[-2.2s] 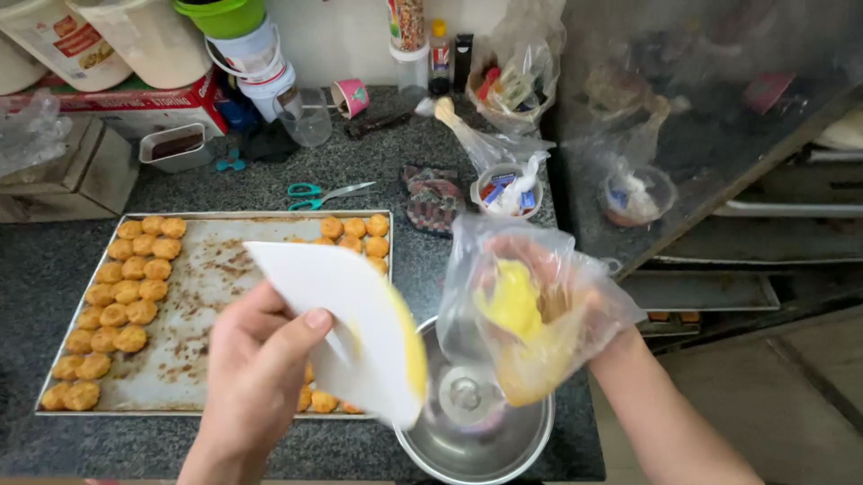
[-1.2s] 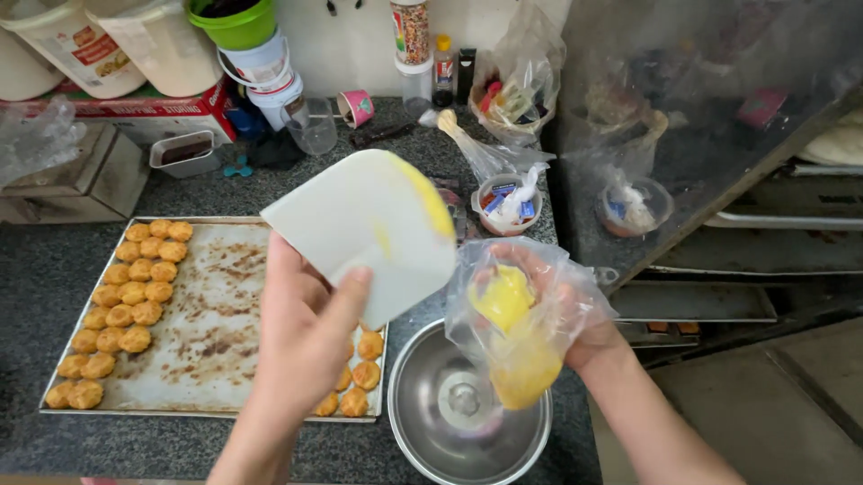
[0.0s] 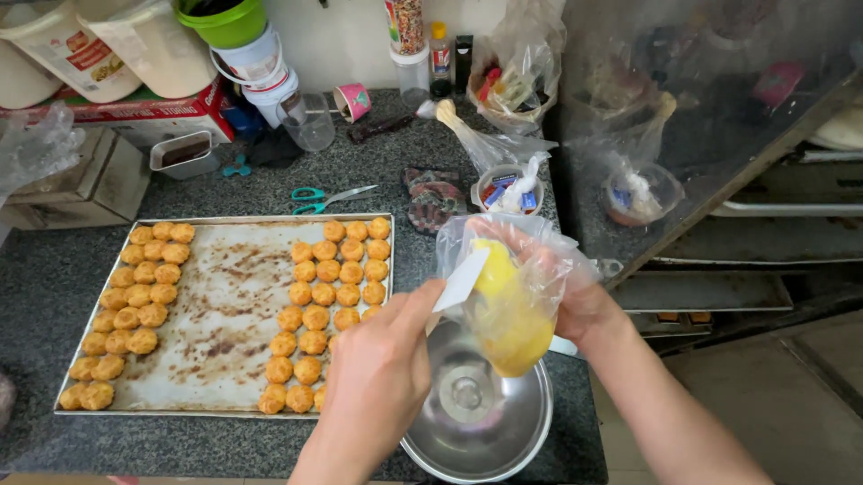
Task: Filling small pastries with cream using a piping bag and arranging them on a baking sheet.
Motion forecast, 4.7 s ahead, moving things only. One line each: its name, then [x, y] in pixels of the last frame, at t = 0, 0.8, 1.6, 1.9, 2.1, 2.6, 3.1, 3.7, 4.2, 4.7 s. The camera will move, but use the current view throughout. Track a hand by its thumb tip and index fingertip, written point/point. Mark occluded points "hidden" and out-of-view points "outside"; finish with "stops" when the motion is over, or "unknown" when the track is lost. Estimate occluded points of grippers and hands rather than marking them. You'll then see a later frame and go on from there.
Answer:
white plastic dough scraper: [461, 279] [424, 349] [458, 402] stops
piping bag of yellow cream: [510, 296] [582, 247] [410, 311] [311, 356] [255, 344] [206, 388] [174, 478] [26, 476] outside outside
left hand: [427, 323]/[444, 284] [399, 354]/[409, 332] [350, 290]/[370, 303] [233, 310]/[228, 361] [133, 315]/[115, 350] [193, 442]/[132, 344] [131, 460]/[100, 468] outside outside outside/[6, 361]
right hand: [532, 251]/[473, 226] [659, 220]/[596, 163] [427, 374]/[378, 236] [314, 428]/[317, 299] [336, 362]/[339, 349] [201, 372]/[203, 383] outside/[300, 361] [18, 438]/[46, 365] outside outside

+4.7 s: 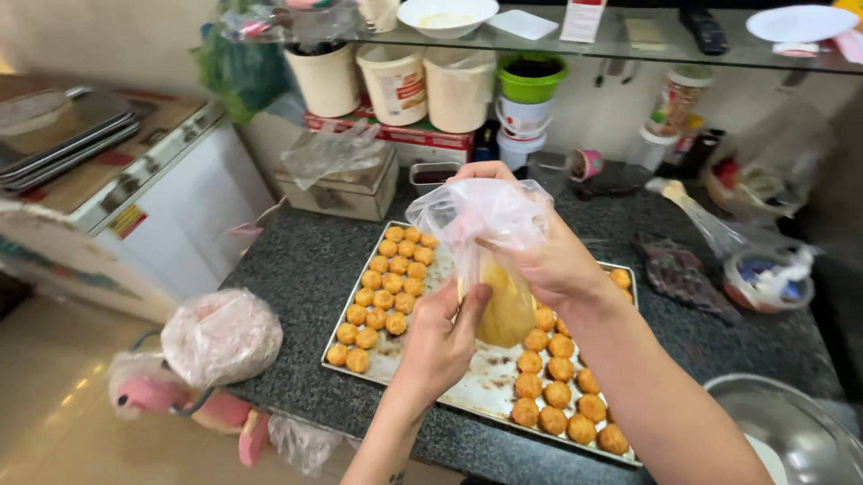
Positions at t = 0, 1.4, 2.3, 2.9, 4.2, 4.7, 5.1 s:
piping bag of yellow cream: [494, 267] [501, 220] [478, 213] [468, 220] [461, 286] [438, 267] [358, 246]
left hand: [484, 284]/[498, 298] [504, 239]/[503, 243] [474, 237]/[470, 249] [478, 251]/[492, 242] [485, 237]/[490, 263] [435, 239]/[457, 240] [313, 209]/[340, 228]
right hand: [454, 238]/[447, 194] [475, 186]/[469, 165] [465, 175]/[463, 155] [436, 222]/[456, 188] [473, 184]/[478, 223] [433, 262]/[443, 262] [444, 261]/[443, 256]

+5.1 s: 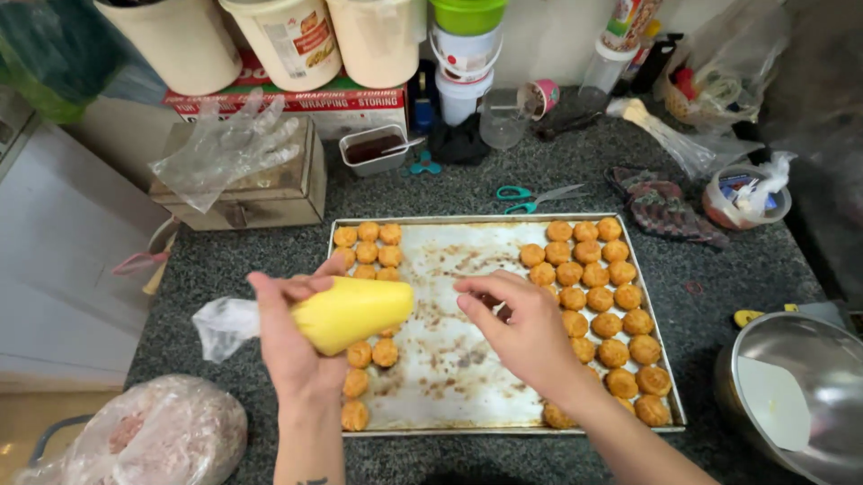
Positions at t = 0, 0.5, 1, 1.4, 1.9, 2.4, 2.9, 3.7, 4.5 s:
piping bag of yellow cream: [337, 313] [355, 333] [366, 336] [361, 347] [360, 350] [269, 370] [270, 385] [331, 371] [386, 383]
small round golden pastry: [384, 353] [384, 353] [384, 353] [384, 353] [384, 353] [384, 353] [390, 346] [468, 330] [473, 342]
left hand: [251, 279]/[303, 298] [261, 288]/[308, 319] [262, 298]/[320, 329] [251, 319]/[316, 344] [237, 318]/[293, 351] [160, 356]/[208, 375] [153, 378]/[204, 392] [218, 355]/[276, 373] [308, 399]/[357, 405]
right hand: [461, 301]/[455, 290] [451, 331]/[444, 324] [464, 333]/[467, 355] [458, 353]/[462, 359] [469, 336]/[474, 343] [413, 332]/[414, 320] [386, 361]/[382, 334] [485, 333]/[456, 308] [494, 338]/[459, 333]

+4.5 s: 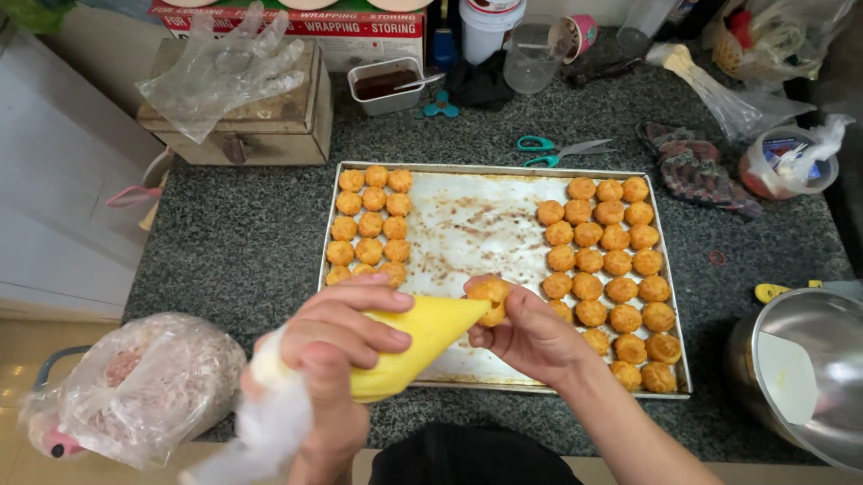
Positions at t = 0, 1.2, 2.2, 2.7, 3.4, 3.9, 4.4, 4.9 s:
piping bag of yellow cream: [402, 341] [423, 357] [302, 293] [279, 294] [239, 351] [339, 329] [385, 350] [413, 361]
small round golden pastry: [488, 299] [484, 307] [558, 177] [554, 182] [548, 189] stops
small round golden pastry: [392, 272] [392, 272] [392, 272] [392, 272] [411, 252] [477, 286] [476, 304] [471, 305]
left hand: [313, 355]/[367, 362] [380, 385]/[409, 390] [163, 265]/[229, 286] [146, 274]/[200, 285] [74, 355]/[146, 356] [194, 315]/[272, 320] [281, 364]/[341, 359] [363, 376]/[397, 381]
right hand: [509, 297]/[470, 289] [506, 309]/[466, 283] [547, 182]/[561, 169] [507, 193]/[523, 178] [405, 263]/[410, 240] [498, 294]/[463, 252] [495, 307]/[455, 292] [491, 309]/[450, 290]

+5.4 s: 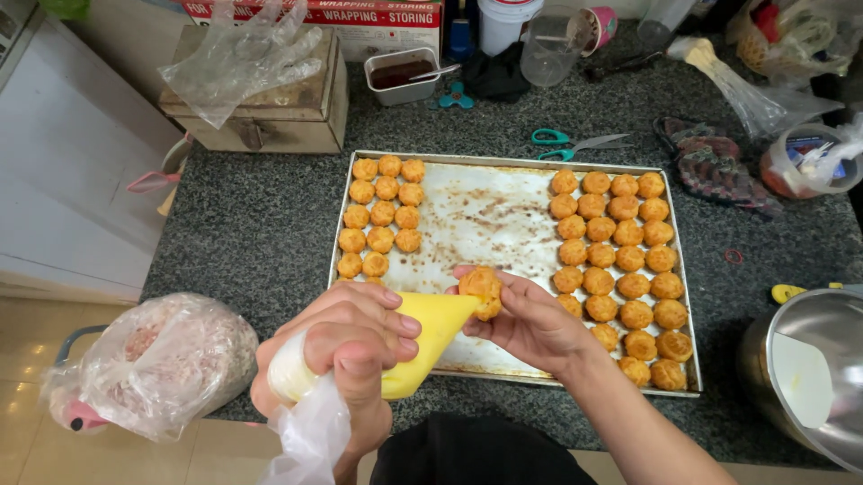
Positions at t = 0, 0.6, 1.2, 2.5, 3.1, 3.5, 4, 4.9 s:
piping bag of yellow cream: [421, 337] [357, 322] [336, 313] [358, 280] [424, 307] [441, 316] [442, 324] [382, 321]
small round golden pastry: [480, 291] [548, 283] [533, 362] stops
small round golden pastry: [407, 240] [407, 240] [407, 240] [501, 248] [497, 294] [492, 297] [493, 297] [538, 318]
left hand: [358, 346]/[395, 362] [212, 300]/[281, 306] [195, 283]/[262, 294] [237, 249]/[296, 256] [359, 303]/[409, 313] [412, 318]/[432, 336] [412, 324]/[425, 346] [302, 296]/[344, 301]
right hand: [500, 296]/[456, 274] [536, 299]/[546, 273] [522, 350]/[531, 320] [516, 256]/[495, 225] [513, 299]/[487, 279] [509, 301]/[481, 279] [511, 300]/[481, 276] [534, 327]/[532, 302]

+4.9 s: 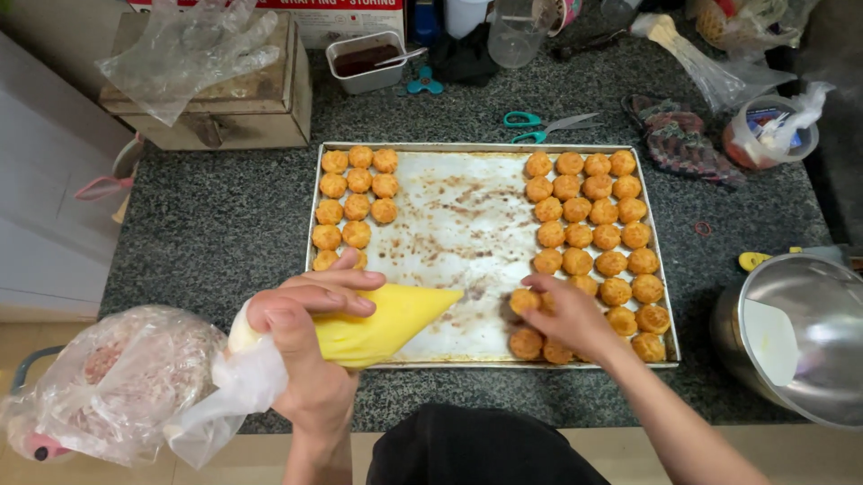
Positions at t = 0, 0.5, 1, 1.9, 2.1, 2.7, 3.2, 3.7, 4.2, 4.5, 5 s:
piping bag of yellow cream: [371, 323] [307, 316] [211, 392] [342, 315] [349, 320] [415, 342] [427, 342] [417, 344] [316, 325] [300, 332] [180, 415]
small round golden pastry: [344, 354] [344, 354] [332, 358] [480, 271] [486, 279] [482, 294] [477, 300] [476, 297] [520, 283] [513, 290] [514, 292]
left hand: [282, 305]/[328, 305] [138, 309]/[217, 294] [7, 435]/[91, 412] [183, 302]/[265, 293] [200, 315]/[281, 300] [362, 380]/[412, 360] [400, 352]/[410, 358] [368, 355]/[407, 327] [152, 321]/[221, 283] [131, 335]/[200, 294] outside/[29, 427]
right hand: [521, 312]/[517, 288] [476, 287]/[483, 273] [349, 356]/[359, 333] [500, 275]/[467, 255] [503, 282]/[467, 258] [498, 287]/[462, 278] [496, 296]/[459, 280] [495, 298]/[462, 274] [512, 288]/[516, 259] [515, 295]/[514, 267] [345, 349]/[332, 340]

